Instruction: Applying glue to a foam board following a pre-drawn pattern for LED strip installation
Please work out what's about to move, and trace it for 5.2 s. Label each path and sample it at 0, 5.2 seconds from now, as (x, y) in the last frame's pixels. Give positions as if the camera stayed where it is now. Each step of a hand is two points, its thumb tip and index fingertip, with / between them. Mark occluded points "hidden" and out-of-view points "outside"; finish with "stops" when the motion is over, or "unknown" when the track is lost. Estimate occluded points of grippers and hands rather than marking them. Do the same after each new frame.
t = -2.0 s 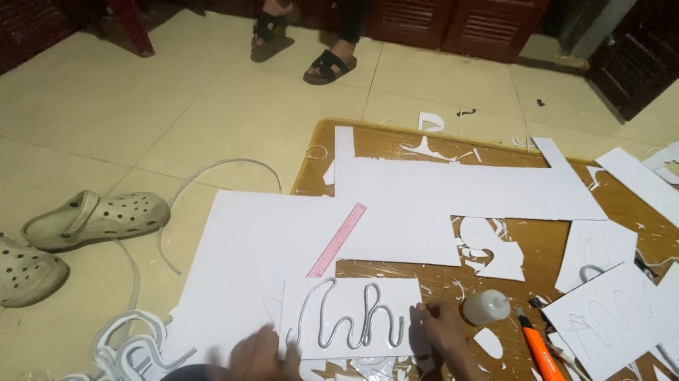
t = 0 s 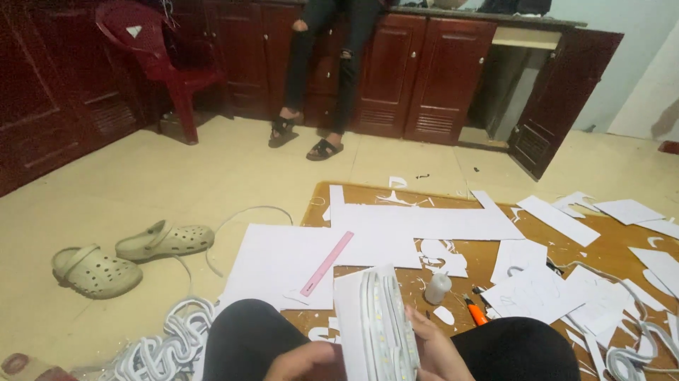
small white foam board with LED strip lettering: (373, 326) (352, 259)
left hand: (326, 379)/(329, 354) (321, 278)/(317, 269)

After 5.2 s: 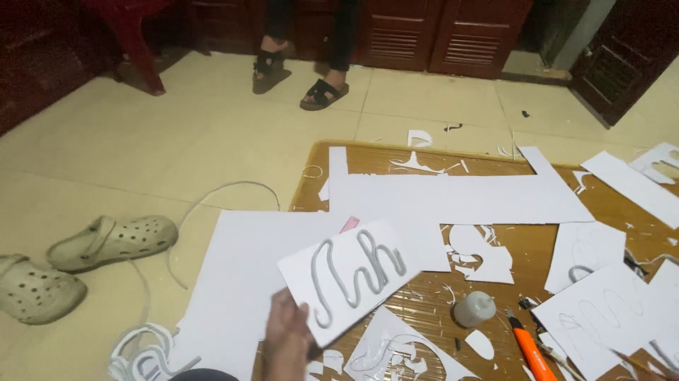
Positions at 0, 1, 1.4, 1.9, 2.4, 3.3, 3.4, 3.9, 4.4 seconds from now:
small white foam board with LED strip lettering: (349, 279) (377, 318) (376, 307) stops
yellow pencil: hidden (405, 325) (380, 308) (351, 300) (346, 299) (346, 296) (345, 297) (343, 297) (348, 293)
left hand: (303, 312)/(300, 292) (315, 313)/(315, 302) (315, 307)/(300, 282) (308, 302)/(298, 277) stops

